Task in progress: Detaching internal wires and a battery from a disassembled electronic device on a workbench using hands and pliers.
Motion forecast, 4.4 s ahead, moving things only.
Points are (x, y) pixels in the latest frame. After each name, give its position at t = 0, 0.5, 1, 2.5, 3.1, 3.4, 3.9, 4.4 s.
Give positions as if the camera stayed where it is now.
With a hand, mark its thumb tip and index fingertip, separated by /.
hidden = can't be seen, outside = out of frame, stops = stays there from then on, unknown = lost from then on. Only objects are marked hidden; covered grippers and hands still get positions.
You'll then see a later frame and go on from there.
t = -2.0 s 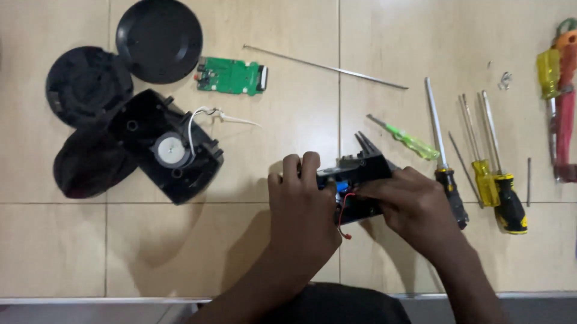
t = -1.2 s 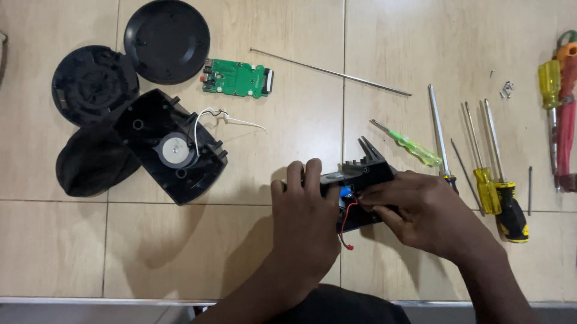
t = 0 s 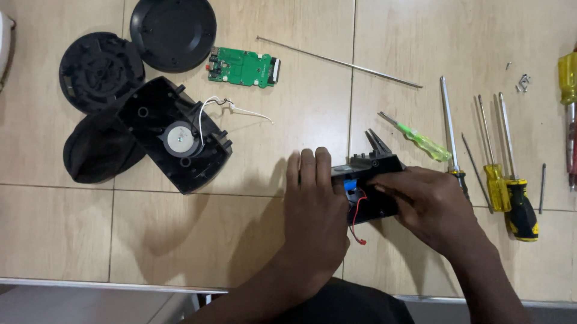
left hand: (338, 215)/(335, 176) (343, 201)/(337, 199) (351, 211)/(342, 211) (321, 210)/(323, 204) (325, 220)/(321, 208) (331, 217)/(333, 202) (328, 203)/(328, 211) (329, 205)/(328, 213)
right hand: (388, 190)/(373, 181) (386, 192)/(371, 185) (395, 198)/(373, 200) (376, 187)/(374, 179) (374, 183)/(374, 171) (377, 198)/(364, 183) (382, 184)/(380, 172) (379, 187)/(375, 175)

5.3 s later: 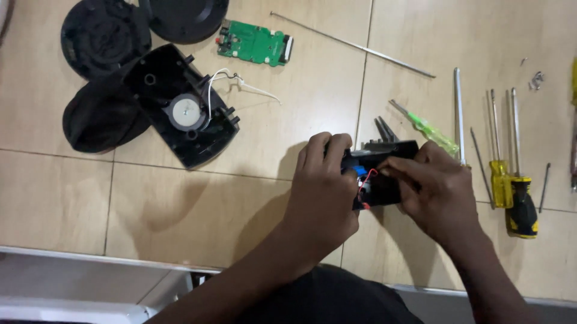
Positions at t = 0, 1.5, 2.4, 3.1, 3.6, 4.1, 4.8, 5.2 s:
left hand: (340, 204)/(342, 192) (329, 197)/(342, 199) (338, 189)/(345, 184) (347, 187)/(343, 190) (332, 189)/(343, 188) (337, 192)/(347, 180) (352, 192)/(349, 192) (349, 195)/(348, 196)
right hand: (393, 172)/(385, 159) (405, 185)/(387, 173) (410, 176)/(385, 159) (407, 178)/(387, 160) (407, 173)/(387, 161) (408, 181)/(385, 163) (413, 186)/(392, 161) (406, 177)/(387, 164)

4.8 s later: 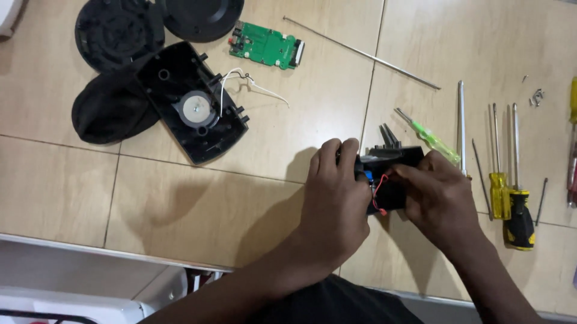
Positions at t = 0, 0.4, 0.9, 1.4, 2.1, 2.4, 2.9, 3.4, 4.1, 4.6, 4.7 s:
black plastic casing half with blue battery and red wire: (376, 180) (378, 182) (371, 189) (372, 180) (372, 185) (372, 187) (374, 191) (370, 191) stops
left hand: (358, 195)/(355, 196) (355, 198)/(354, 199) (346, 210)/(341, 205) (380, 221)/(343, 190) (355, 204)/(354, 194) (354, 194)/(352, 201) (363, 239)/(346, 174) (350, 224)/(339, 179) (347, 226)/(343, 181) (353, 222)/(348, 175) (353, 224)/(345, 175)
right hand: (416, 194)/(397, 168) (410, 185)/(392, 170) (402, 205)/(386, 188) (407, 194)/(387, 182) (413, 193)/(400, 190) (413, 196)/(402, 192) (402, 201)/(396, 191) (398, 201)/(395, 194) (384, 202)/(385, 194) (367, 195)/(368, 188) (370, 193)/(367, 190)

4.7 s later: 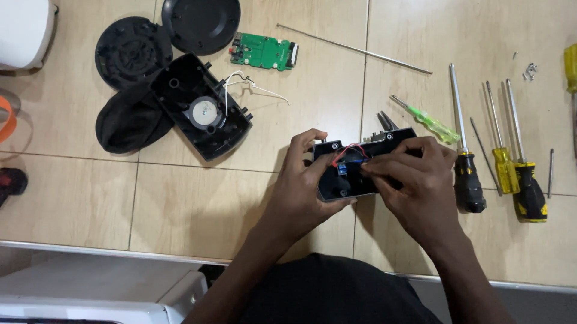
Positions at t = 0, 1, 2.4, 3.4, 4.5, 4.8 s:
left hand: (354, 201)/(342, 154) (356, 196)/(345, 153) (357, 196)/(346, 153) (341, 202)/(345, 164) (362, 192)/(371, 193) (356, 186)/(371, 191)

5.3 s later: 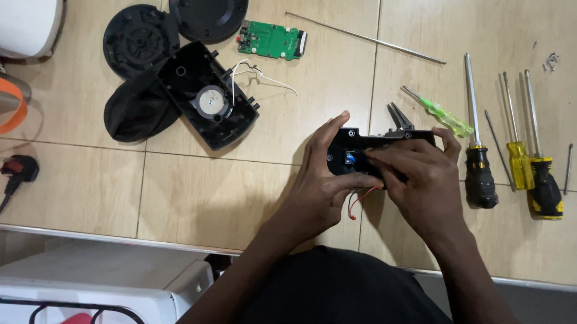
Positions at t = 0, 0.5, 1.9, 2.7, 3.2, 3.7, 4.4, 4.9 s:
right hand: (376, 164)/(368, 154) (374, 162)/(365, 154) (382, 165)/(372, 152) (377, 158)/(371, 147) (386, 160)/(376, 146) (379, 159)/(379, 159) (384, 159)/(369, 152) (387, 162)/(373, 149)

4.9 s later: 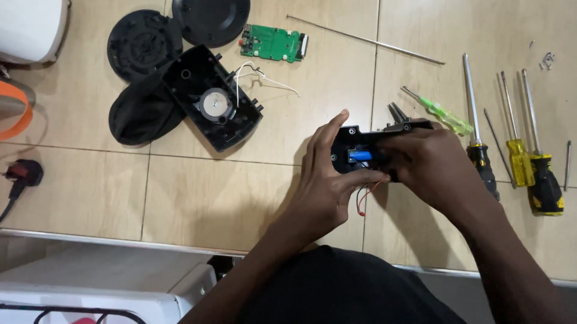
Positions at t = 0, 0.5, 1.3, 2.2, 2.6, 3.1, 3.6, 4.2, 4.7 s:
black plastic casing half with blue battery and red wire: (380, 154) (380, 153) (376, 156) (376, 156) (375, 154) (369, 157) (368, 153) (378, 157) (379, 159)
left hand: (362, 177)/(387, 177) (356, 178)/(384, 180) (359, 174)/(380, 181) (351, 182)/(383, 182) (337, 182)/(381, 179) (348, 179)/(375, 182) (344, 177)/(376, 174) (369, 205)/(383, 168) (379, 218)/(338, 132)
right hand: (388, 161)/(375, 148) (383, 163)/(378, 157) (372, 168)/(385, 166) (392, 168)/(387, 157) (382, 161)/(386, 160) (373, 170)/(385, 166) (377, 163)/(385, 160) (426, 150)/(398, 141) (413, 175)/(412, 174)

